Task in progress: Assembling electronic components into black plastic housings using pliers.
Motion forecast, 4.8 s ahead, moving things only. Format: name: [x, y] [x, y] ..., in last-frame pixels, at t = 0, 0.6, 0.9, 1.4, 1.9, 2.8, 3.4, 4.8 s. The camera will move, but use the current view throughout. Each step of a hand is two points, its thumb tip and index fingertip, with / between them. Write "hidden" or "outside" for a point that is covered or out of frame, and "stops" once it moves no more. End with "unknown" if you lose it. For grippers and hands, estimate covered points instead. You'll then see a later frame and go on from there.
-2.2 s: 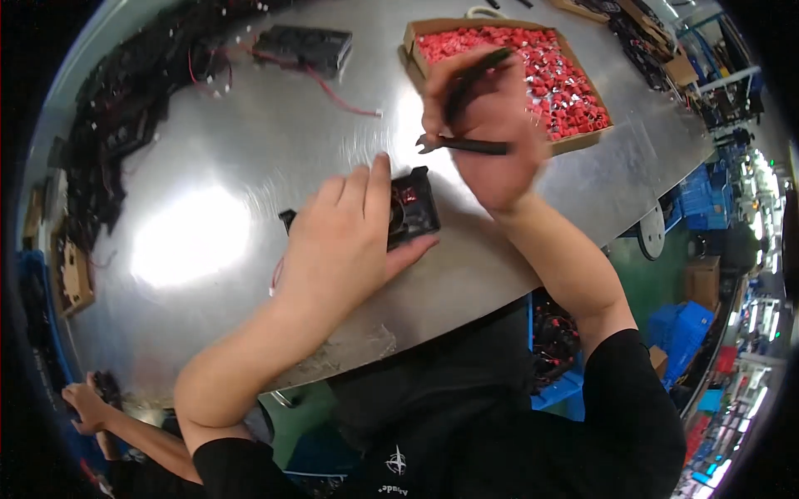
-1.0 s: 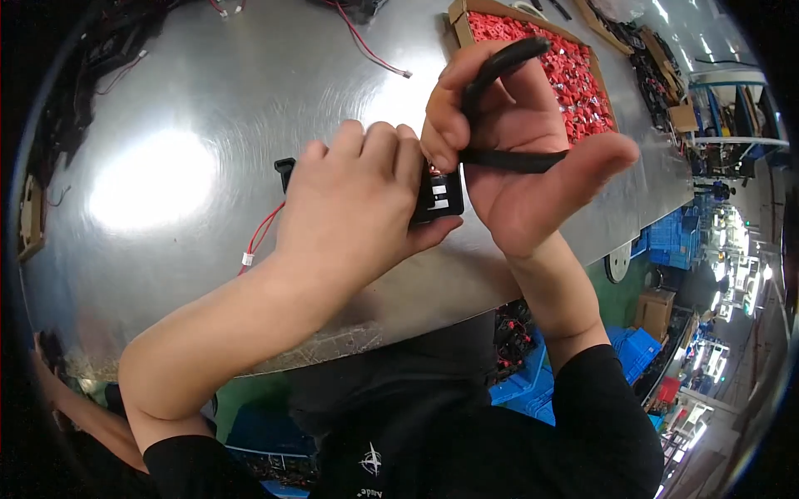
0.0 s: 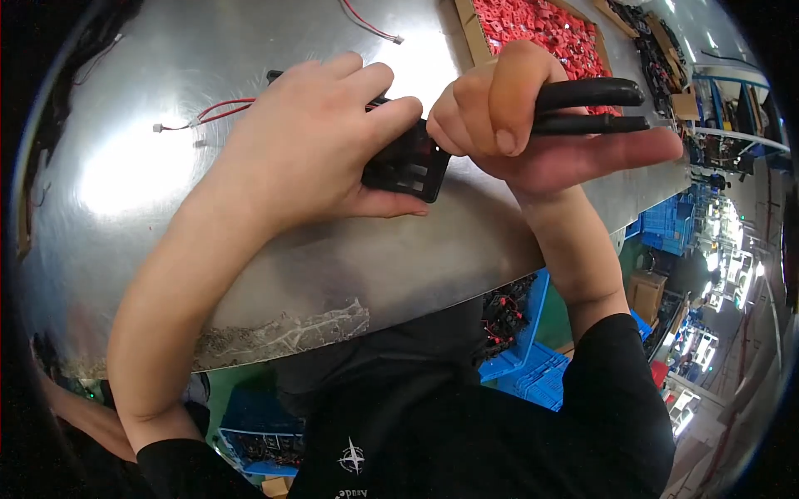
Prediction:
black plastic housing with red wires: [375, 140] [368, 145] [381, 156] [379, 149] [373, 149] [390, 150] [390, 152] [390, 168]
black-handled cutting pliers: [549, 110] [526, 108] [528, 51] [536, 112] [539, 145] [527, 133] [516, 150] [561, 146]
left hand: [402, 193]/[388, 124] [388, 209]/[388, 136] [392, 217]/[392, 136] [418, 192]/[407, 111] [407, 193]/[406, 105] [409, 203]/[418, 139] [410, 205]/[420, 123] [395, 225]/[395, 134]
right hand: [690, 169]/[522, 131] [679, 120]/[499, 143] [673, 49]/[525, 86] [688, 236]/[537, 53] [648, 298]/[516, 98] [702, 247]/[511, 87] [614, 163]/[519, 99] [691, 165]/[531, 158]

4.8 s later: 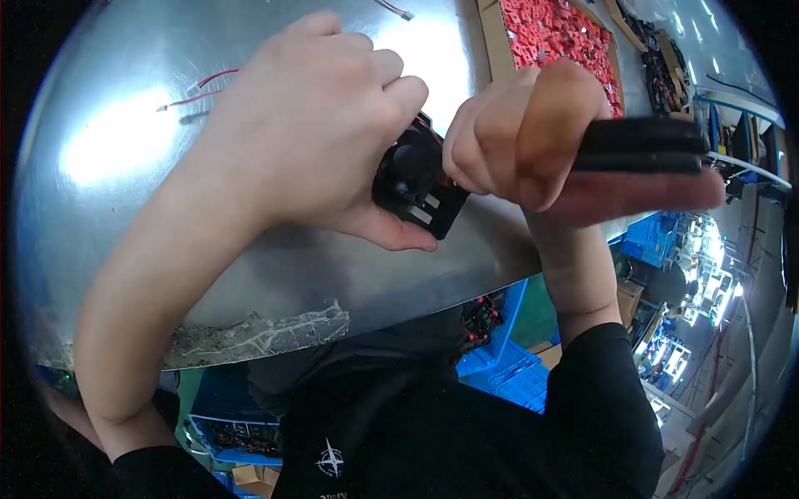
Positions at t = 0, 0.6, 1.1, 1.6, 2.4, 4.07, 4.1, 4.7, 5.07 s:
black plastic housing with red wires: [387, 150] [391, 157] [396, 147] [388, 130] [390, 132] [379, 151] [381, 163] [287, 45] [340, 84]
black-handled cutting pliers: [593, 147] [601, 166] [597, 149] [561, 115] [560, 124] [513, 70] [524, 53] [542, 20] [565, 43]
left hand: [385, 215]/[397, 111] [365, 218]/[417, 107] [405, 204]/[382, 106] [397, 178]/[373, 92] [392, 182]/[370, 97] [365, 204]/[386, 111] [360, 215]/[404, 127] [279, 63]/outside [294, 78]/[329, 29]
right hand: [718, 191]/[564, 156] [672, 194]/[538, 224] [704, 316]/[641, 132] [699, 259]/[594, 49] [692, 309]/[602, 82] [492, 57]/[482, 12] [511, 45]/[493, 7] [550, 6]/outside [578, 32]/outside

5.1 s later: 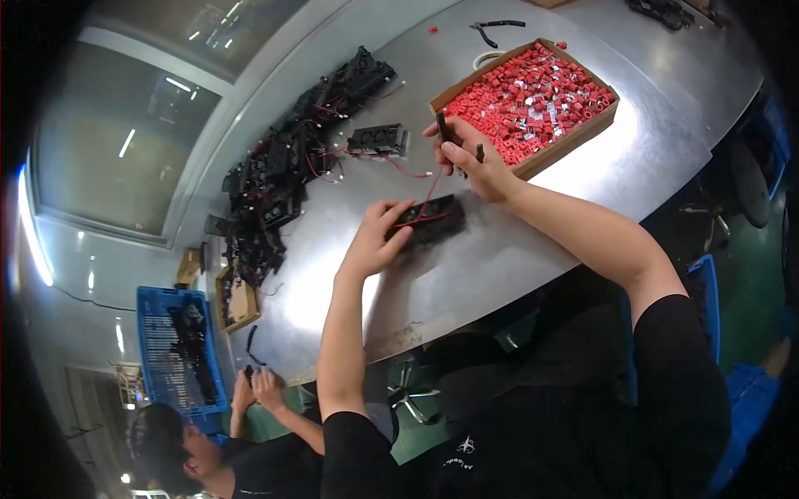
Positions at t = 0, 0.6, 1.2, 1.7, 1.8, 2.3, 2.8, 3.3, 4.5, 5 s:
black plastic housing with red wires: [424, 222] [451, 225] [463, 228] [465, 228] [460, 231] [467, 229] [470, 229] [473, 234] [468, 228] [469, 226]
black-handled cutting pliers: [457, 143] [440, 192] [432, 218] [436, 218] [429, 230] [427, 225] [435, 209] [427, 206] [429, 220] [437, 233]
left hand: [402, 230]/[406, 203] [466, 241]/[439, 201] [473, 248]/[450, 214] [476, 245]/[452, 211] [475, 245]/[449, 215] [477, 245]/[457, 216] [479, 241]/[448, 221] [484, 248]/[457, 222] [481, 244]/[449, 218] [480, 243]/[445, 220]
right hand: [441, 146]/[426, 136] [469, 157]/[424, 164] [474, 244]/[412, 195] [470, 252]/[421, 197] [458, 264]/[421, 215] [430, 206]/[416, 201] [425, 155]/[422, 194] [422, 180]/[434, 222] [447, 214]/[415, 193] [446, 243]/[435, 227]

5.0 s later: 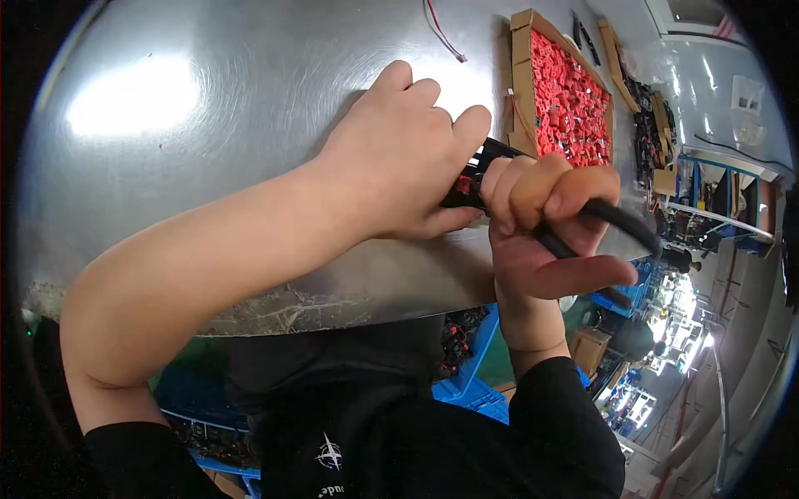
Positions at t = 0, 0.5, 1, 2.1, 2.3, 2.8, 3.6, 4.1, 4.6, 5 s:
black plastic housing with red wires: [472, 175] [480, 162] [485, 284] hidden hidden hidden hidden hidden hidden hidden
black-handled cutting pliers: [568, 225] [637, 207] hidden [470, 319] [479, 342] [322, 481] [351, 446] [385, 421] [397, 433] [426, 433]
left hand: [456, 202]/[445, 135] [456, 196]/[428, 127] [414, 282]/[451, 188] [393, 339]/[417, 287] [56, 138]/[75, 84] unknown
right hand: [647, 310]/[555, 202] [659, 246]/[637, 170] [479, 312]/[511, 296] [463, 309]/[465, 308] [463, 330]/[466, 322] [316, 485]/[305, 471] [352, 447]/[349, 433] [396, 435]/[355, 427] [411, 431]/[378, 462] [440, 460]/[407, 449]

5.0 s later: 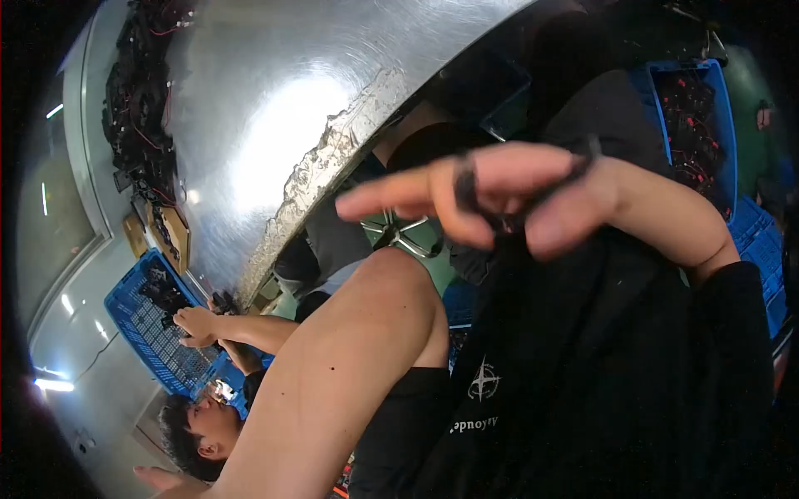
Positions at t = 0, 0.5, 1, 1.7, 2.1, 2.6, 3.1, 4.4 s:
black-handled cutting pliers: [512, 206] [569, 302] [566, 243] [284, 297] [391, 189] [424, 153] [482, 81] outside
left hand: [175, 345]/[173, 321] [177, 347]/[172, 324] [129, 402]/[130, 433] [152, 493]/outside [164, 467]/[160, 488] [130, 208]/[108, 250] [425, 131]/[406, 122] unknown
right hand: [540, 256]/[507, 247] [566, 317]/[539, 297] [558, 271]/[537, 248] [290, 309]/[248, 229] [393, 213]/[376, 175] [423, 179]/[410, 151] [489, 85]/[480, 60] outside

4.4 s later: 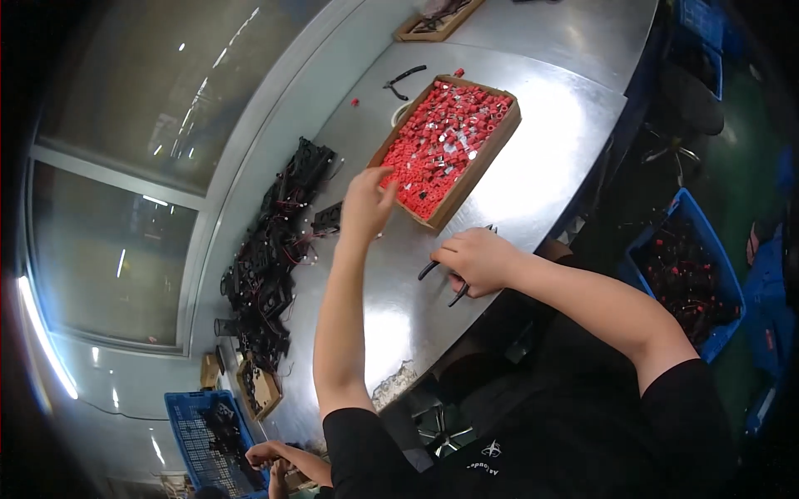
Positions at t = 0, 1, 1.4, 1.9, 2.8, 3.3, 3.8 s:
black-handled cutting pliers: [452, 268] [465, 231] [453, 243] [463, 252] stops
black plastic housing with red wires: [328, 220] hidden hidden [337, 254] [339, 258] [334, 263] [346, 260]
left hand: [394, 184]/[388, 169] [330, 249]/[323, 228] [322, 271]/[311, 262] [352, 258]/[321, 254] [350, 258]/[319, 251] [344, 261]/[312, 257] [365, 236]/[342, 240]
right hand: [461, 278]/[441, 260] [429, 291]/[413, 243] [416, 298]/[404, 257] [424, 284]/[420, 257] [418, 152]/[421, 142] [415, 163]/[418, 160] [417, 234]/[422, 233]

